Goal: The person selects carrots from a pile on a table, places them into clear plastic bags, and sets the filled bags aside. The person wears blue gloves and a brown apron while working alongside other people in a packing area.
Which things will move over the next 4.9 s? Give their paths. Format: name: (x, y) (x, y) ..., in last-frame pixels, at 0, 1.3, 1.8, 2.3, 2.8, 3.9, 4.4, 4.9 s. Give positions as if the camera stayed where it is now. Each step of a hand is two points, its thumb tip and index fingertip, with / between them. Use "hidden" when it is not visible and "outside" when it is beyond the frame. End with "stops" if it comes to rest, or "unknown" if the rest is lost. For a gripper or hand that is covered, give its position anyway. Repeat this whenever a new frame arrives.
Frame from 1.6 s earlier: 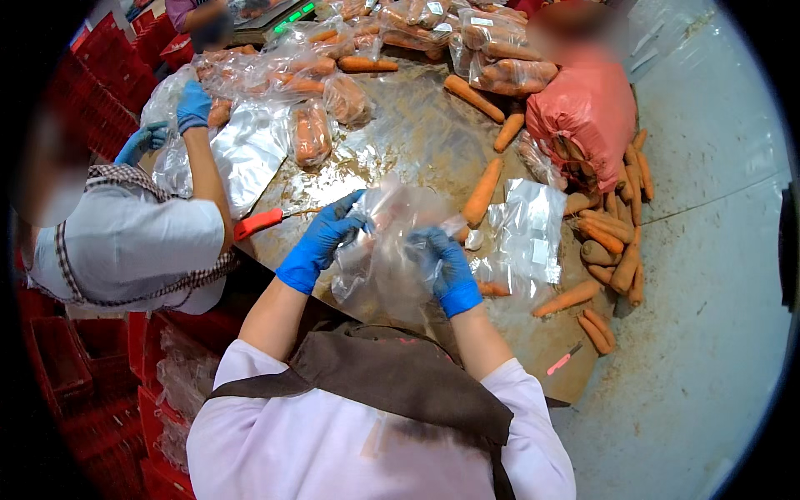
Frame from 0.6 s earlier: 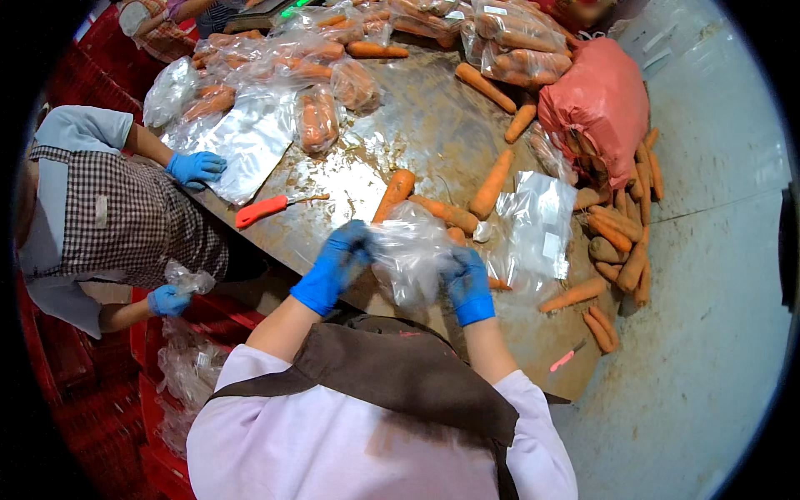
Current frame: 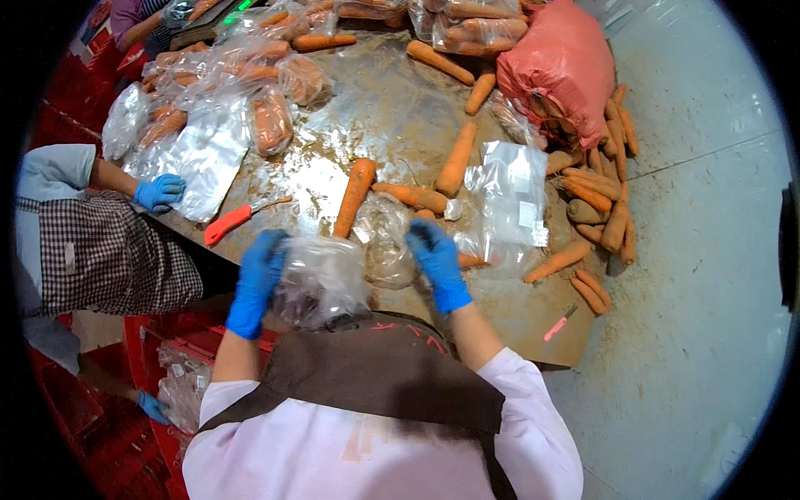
clear plastic bag: (321, 281) (389, 242) (388, 269) (388, 297) (392, 276) (417, 267) (429, 257) (317, 257)
short thick carrot: (425, 217) (427, 231) (407, 276) (386, 307) (394, 303) (411, 291) (406, 261) (231, 304)
large carrot: (355, 196) (355, 196) (355, 196) (337, 196) (389, 152) (413, 283) (399, 331) (109, 327)
left hand: (283, 247)/(284, 233) (373, 193)/(379, 189) (340, 241)/(352, 248) (362, 283)/(372, 274) (344, 234)/(359, 246) (360, 224)/(371, 213) (358, 196)/(376, 191) (377, 127)/(441, 131)
right hand: (407, 239)/(414, 226) (401, 256)/(421, 199) (424, 287)/(418, 266) (357, 215)/(338, 206) (437, 134)/(420, 132) (437, 303)/(437, 285) (503, 326)/(502, 309) (543, 249)/(528, 248)

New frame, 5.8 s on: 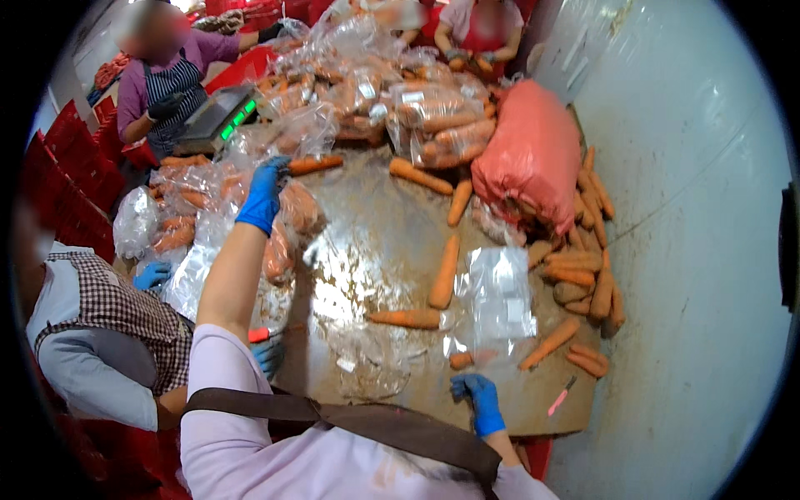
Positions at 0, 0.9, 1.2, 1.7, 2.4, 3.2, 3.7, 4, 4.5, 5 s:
crumpled clear plastic wrapper: (372, 360) (378, 364) (390, 380) (213, 471) hidden hidden hidden hidden hidden hidden
clear plastic bag with label: hidden hidden hidden hidden (499, 295) (503, 330) (444, 375) (421, 375) (444, 360) (440, 371)
left hand: (283, 160)/(287, 159) (357, 368)/(345, 337) (390, 386)/(386, 350) (213, 477)/(201, 473) (373, 362)/(374, 355) (412, 357)/(416, 350) (440, 374)/(439, 344) (418, 338)/(423, 335) (400, 324)/(406, 333) (393, 363)/(387, 359)
right hand: (467, 379)/(457, 382) (392, 372)/(403, 340) (385, 376)/(380, 362) (401, 368)/(392, 361) (477, 330)/(494, 308) (494, 346)/(496, 342) (442, 366)/(441, 352) (457, 352)/(468, 332) (468, 356)/(467, 359) (497, 367)/(495, 368)

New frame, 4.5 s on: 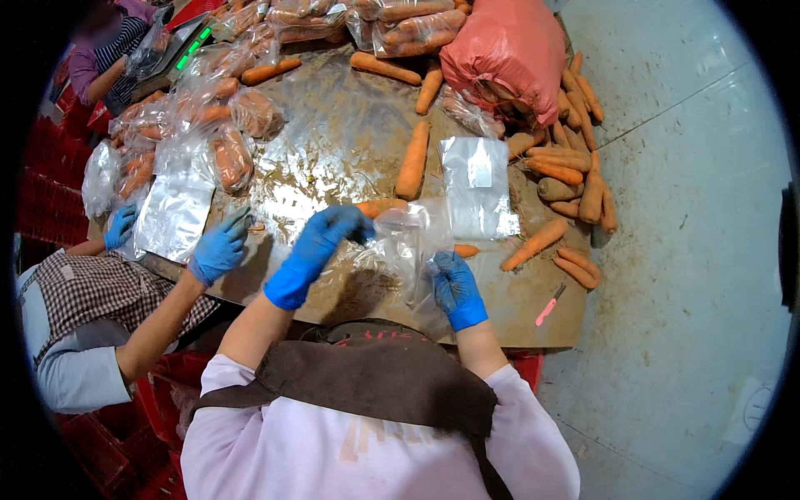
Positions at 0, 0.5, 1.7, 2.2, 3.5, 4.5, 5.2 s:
clear plastic bag with label: (415, 256) (413, 270) (333, 289) (351, 256) (365, 276) (364, 255) (405, 262)
long carrot: (412, 160) (412, 160) (422, 177) (423, 236) (355, 249) hidden (371, 295)
tapered carrot: (380, 207) (380, 207) (380, 207) (380, 207) (380, 207) (361, 243) (379, 299)
left hand: (356, 215)/(366, 225) (360, 264)/(354, 260) (294, 308)/(299, 286) (309, 224)/(317, 223) (294, 261)/(311, 261) (294, 215)/(314, 220) (370, 181)/(394, 173)
right hand: (441, 251)/(440, 254) (475, 265)/(474, 266) (438, 204)/(411, 190) (422, 269)/(380, 233) (424, 246)/(413, 239) (383, 261)/(380, 227) (501, 249)/(502, 239)

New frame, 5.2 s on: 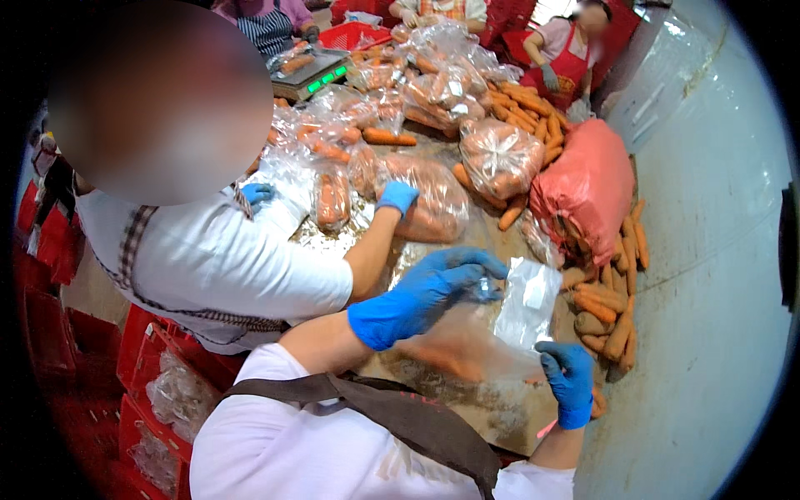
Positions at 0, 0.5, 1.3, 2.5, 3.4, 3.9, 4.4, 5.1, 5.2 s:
clear plastic bag with label: (469, 344) (471, 200) (383, 110) (383, 110) hidden hidden hidden hidden hidden
long carrot: (440, 359) (476, 252) hidden hidden hidden hidden hidden hidden hidden
tapered carrot: (448, 362) (474, 242) hidden hidden hidden hidden hidden hidden hidden
large labelled bag of carrots: (501, 157) (501, 157) (501, 157) (499, 157) (465, 298) (441, 313) (456, 319) stops
stack of flat clear plastic bags: (528, 304) (528, 304) (528, 304) (528, 304) (528, 304) (528, 304) (528, 304) (526, 299) (545, 305)
left hand: (484, 276)/(499, 276) (501, 71)/(515, 68) (451, 274)/(456, 255) (408, 303)/(409, 286) (423, 301)/(424, 286) (427, 301)/(438, 285) (428, 353)/(444, 327) stops
right hand: (542, 355)/(544, 349) (554, 371)/(544, 368) (492, 342)/(486, 341) (491, 174)/(496, 168) (514, 270)/(520, 260) (476, 336)/(476, 319) (532, 343)/(534, 337) (529, 312)/(530, 307) (549, 317)/(548, 312)

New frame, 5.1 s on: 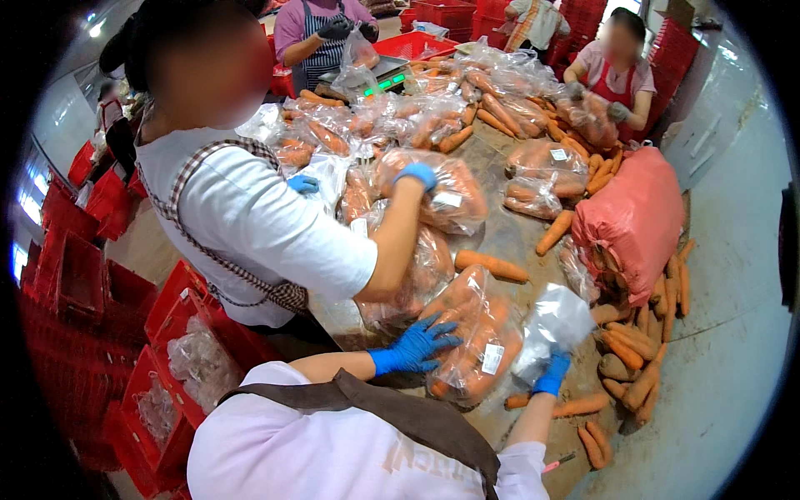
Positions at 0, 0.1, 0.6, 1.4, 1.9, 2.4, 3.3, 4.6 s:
stack of flat clear plastic bags: (552, 329) (570, 339) (598, 323) (564, 338) (604, 346) (545, 344) (402, 292) (338, 202)
left hand: (443, 361)/(460, 338) (441, 361)/(459, 338) (433, 359)/(457, 338) (434, 359)/(456, 338) (433, 361)/(455, 338) (486, 361)/(502, 326) (395, 296)/(393, 298) (324, 215)/(332, 206)
right hand: (555, 343)/(558, 338) (574, 353)/(574, 347) (568, 352)/(579, 341) (540, 356)/(567, 349) (602, 356)/(598, 353) (548, 371)/(554, 355) (480, 354)/(480, 342) (470, 355)/(467, 347)

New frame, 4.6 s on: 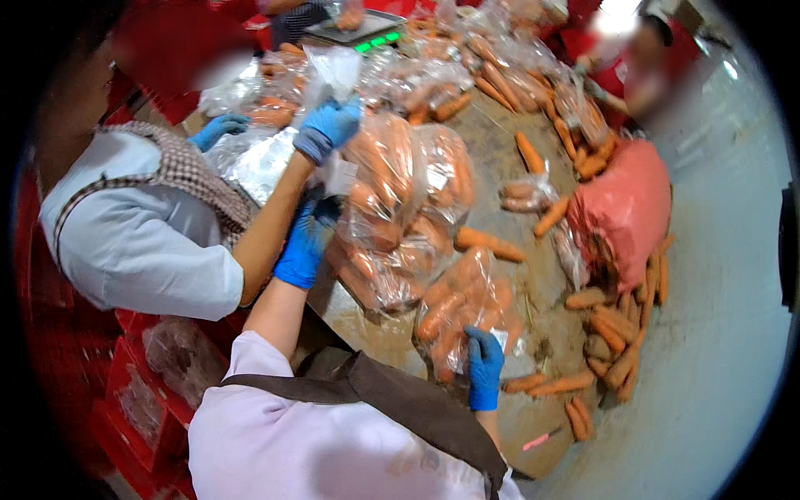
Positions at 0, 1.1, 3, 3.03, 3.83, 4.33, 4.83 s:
large labelled bag of carrots: (468, 315) (467, 318) (477, 334) (477, 335) (481, 332) (485, 326) (503, 303)
thick tapered carrot: hidden hidden (506, 343) (509, 346) (507, 351) (511, 344) (540, 317)
left hand: (314, 189)/(323, 178) (496, 267)/(492, 266) (395, 256)/(393, 268) (386, 261)/(382, 275) (420, 359)/(432, 332) (434, 334)/(449, 323) (436, 320)/(460, 311)
right hand: (473, 339)/(470, 331) (475, 343)/(492, 331) (539, 326)/(540, 322) (541, 329)/(542, 325) (514, 376)/(523, 365) (466, 364)/(503, 357) (515, 347)/(539, 335)

